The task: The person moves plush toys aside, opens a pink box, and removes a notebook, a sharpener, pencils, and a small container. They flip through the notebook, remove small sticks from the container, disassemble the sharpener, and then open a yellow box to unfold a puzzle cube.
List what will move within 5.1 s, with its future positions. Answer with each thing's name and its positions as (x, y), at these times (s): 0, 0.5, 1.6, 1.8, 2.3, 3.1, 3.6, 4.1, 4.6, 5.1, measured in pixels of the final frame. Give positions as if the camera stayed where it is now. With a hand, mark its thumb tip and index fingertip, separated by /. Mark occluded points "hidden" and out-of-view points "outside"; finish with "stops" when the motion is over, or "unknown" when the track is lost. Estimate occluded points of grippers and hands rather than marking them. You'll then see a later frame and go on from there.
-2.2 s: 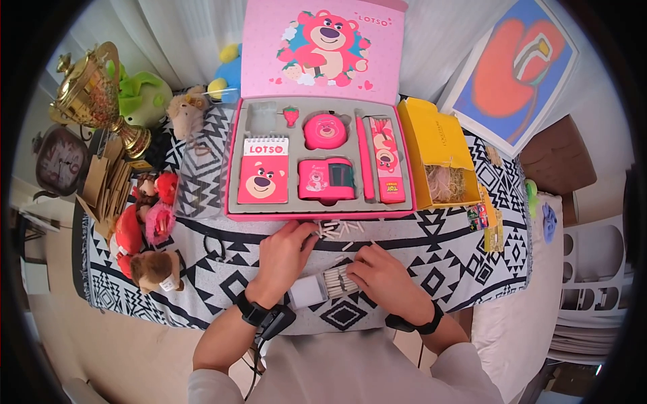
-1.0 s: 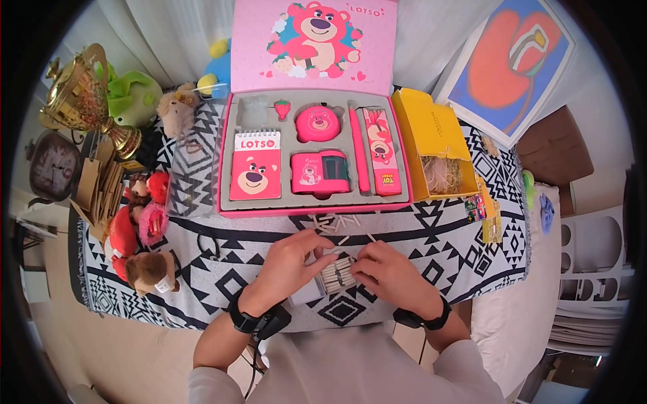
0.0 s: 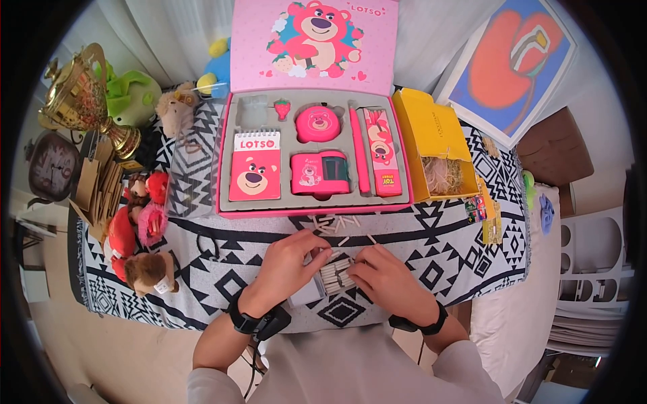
small white stick: (372, 239) (372, 239) (372, 239) (370, 240) (353, 274) hidden hidden hidden hidden hidden
small white stick: (343, 241) (343, 241) (343, 241) (343, 241) (343, 241) (344, 242) (347, 277) hidden hidden hidden
left hand: (328, 254)/(326, 247) (328, 252)/(324, 249) (314, 241)/(313, 233) (313, 243)/(312, 229) (312, 244)/(312, 228) (311, 239)/(314, 226) (324, 245)/(322, 238) (327, 250)/(328, 243) (336, 267)/(339, 259) (337, 263)/(334, 255)
right hand: (360, 277)/(357, 273) (359, 290)/(357, 286) (379, 248)/(384, 240) (376, 244)/(378, 238) (357, 287)/(358, 282) (348, 250)/(347, 239) (354, 283)/(355, 276) (358, 292)/(357, 285) (349, 278)/(348, 266) (355, 279)/(356, 272)

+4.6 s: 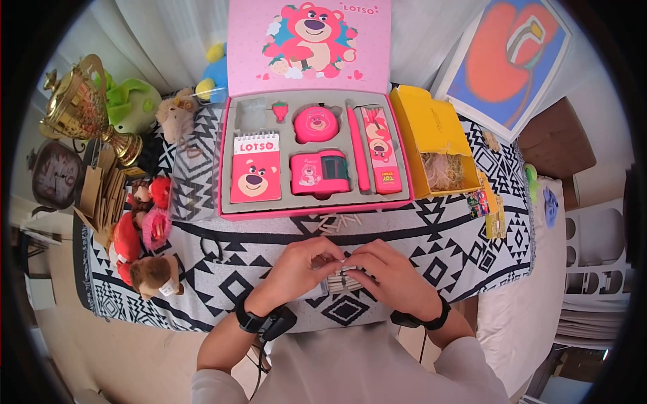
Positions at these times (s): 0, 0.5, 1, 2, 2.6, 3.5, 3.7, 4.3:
left hand: (338, 265)/(340, 258) (339, 262)/(335, 253) (323, 241)/(320, 237) (321, 243)/(316, 237) (322, 244)/(318, 238) (321, 244)/(318, 238) (317, 242)/(315, 234) (335, 254)/(336, 245)
right hand: (351, 276)/(349, 264) (358, 277)/(358, 270) (359, 283)/(360, 278) (357, 258)/(361, 254) (365, 279)/(360, 273) (358, 273)/(356, 269) (368, 240)/(370, 235) (366, 231)/(370, 226)

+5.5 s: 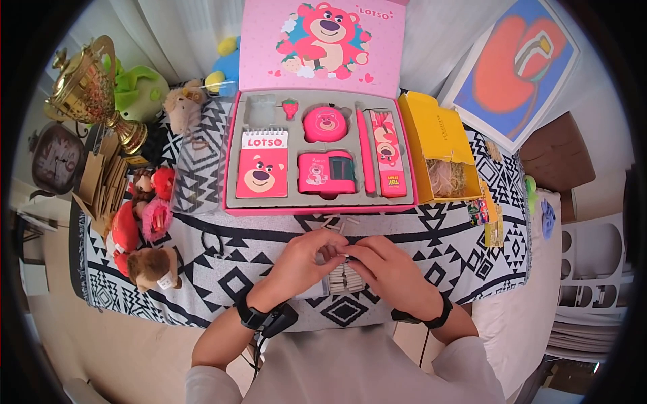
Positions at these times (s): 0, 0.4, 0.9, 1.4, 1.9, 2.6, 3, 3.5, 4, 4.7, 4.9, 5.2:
left hand: (340, 258)/(344, 246) (314, 239)/(314, 224) (322, 235)/(322, 223) (324, 234)/(323, 229) (343, 262)/(344, 256) (320, 239)/(319, 225) (325, 238)/(323, 229) (341, 258)/(344, 252) (332, 245)/(331, 233) (331, 245)/(333, 234) (330, 240)/(332, 225) (330, 238)/(332, 229)
right hand: (355, 265)/(350, 250) (353, 244)/(349, 230) (351, 253)/(353, 247) (359, 278)/(362, 274) (357, 267)/(358, 256) (359, 274)/(360, 269) (364, 278)/(363, 273) (360, 262)/(359, 252) (359, 271)/(359, 264) (368, 280)/(360, 268) (368, 279)/(360, 267) (369, 272)/(362, 262)

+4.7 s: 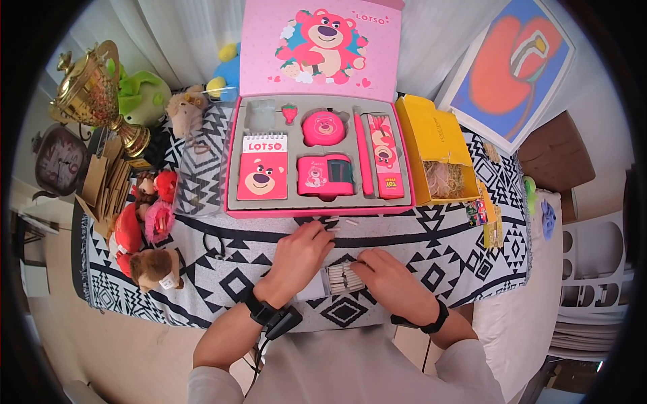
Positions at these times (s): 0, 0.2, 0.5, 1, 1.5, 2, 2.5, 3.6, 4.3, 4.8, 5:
small white stick: hidden hidden hidden hidden hidden (334, 223) (332, 225) hidden hidden (333, 238) (333, 238)
left hand: (330, 246)/(332, 236) (329, 241)/(331, 227) (329, 239)/(331, 230) (343, 262)/(345, 255) (329, 244)/(330, 224) (329, 234)/(328, 223) (328, 235)/(326, 230) unknown
right hand: (367, 280)/(359, 268) (367, 280)/(359, 268) (368, 273)/(361, 262) (358, 263)/(358, 256) (362, 270)/(360, 264) (366, 254)/(365, 243) (355, 234)/(358, 229) (348, 287)/(349, 281) stops

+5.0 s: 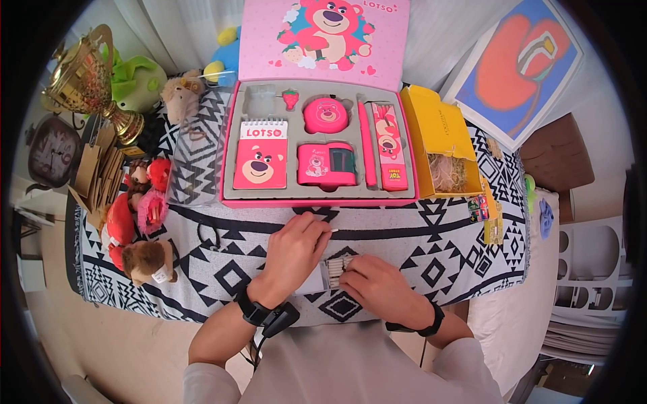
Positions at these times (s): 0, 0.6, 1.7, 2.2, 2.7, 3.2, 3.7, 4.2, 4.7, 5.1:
left hand: (327, 235)/(325, 230) (335, 246)/(334, 241) (321, 231)/(321, 226) (302, 228)/(302, 219) (338, 262)/(337, 255) (330, 244)/(327, 239) (328, 241)/(327, 235) (327, 240)/(326, 235) (319, 256)/(319, 239) (300, 297)/(295, 269)
right hand: (346, 285)/(347, 280) (354, 273)/(352, 267) (344, 285)/(345, 279) (348, 282)/(348, 276) (357, 265)/(356, 255) (344, 280)/(344, 274) (342, 281)/(342, 276) (344, 284)/(342, 279) (376, 271)/(376, 254) (355, 267)/(358, 255)

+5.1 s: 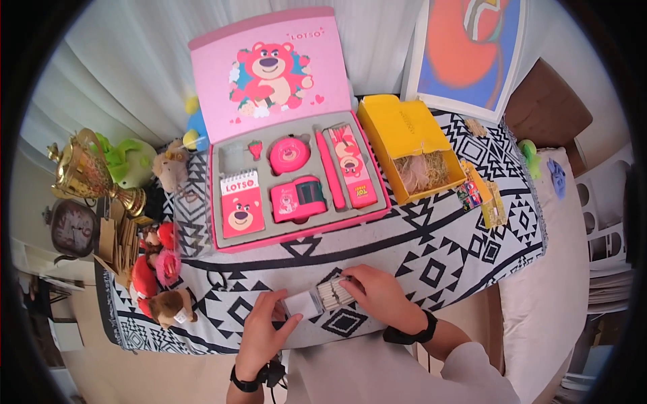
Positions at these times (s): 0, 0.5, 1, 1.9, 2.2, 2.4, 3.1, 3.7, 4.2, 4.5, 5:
small clear plastic container with pink label: (329, 296) (333, 298) (340, 295) (331, 272) (330, 273) (330, 273) (330, 273) (334, 271) (333, 269) (324, 272) (334, 287)
thin black band: (216, 280) (216, 280) (216, 280) (223, 286) (259, 294) (322, 319) (326, 304) hidden hidden hidden (344, 276)
left hand: (297, 320)/(288, 295) (338, 322)/(328, 284) (346, 311)/(343, 283) (234, 292)/(221, 281) (258, 302)/(256, 298) (313, 322)/(312, 311) (329, 313)/(323, 280) (332, 297)/(319, 262) (344, 290)/(322, 256) (322, 269)/(316, 253) (332, 280)/(331, 266)
right hand: (344, 285)/(345, 274) (346, 278)/(345, 275) (348, 296)/(352, 286) (334, 271)/(342, 254) (342, 282)/(347, 256) (326, 328)/(320, 297) (347, 297)/(347, 298) (334, 291)/(347, 268) (340, 265)/(349, 274) (331, 267)/(338, 279) (344, 232)/(351, 248)

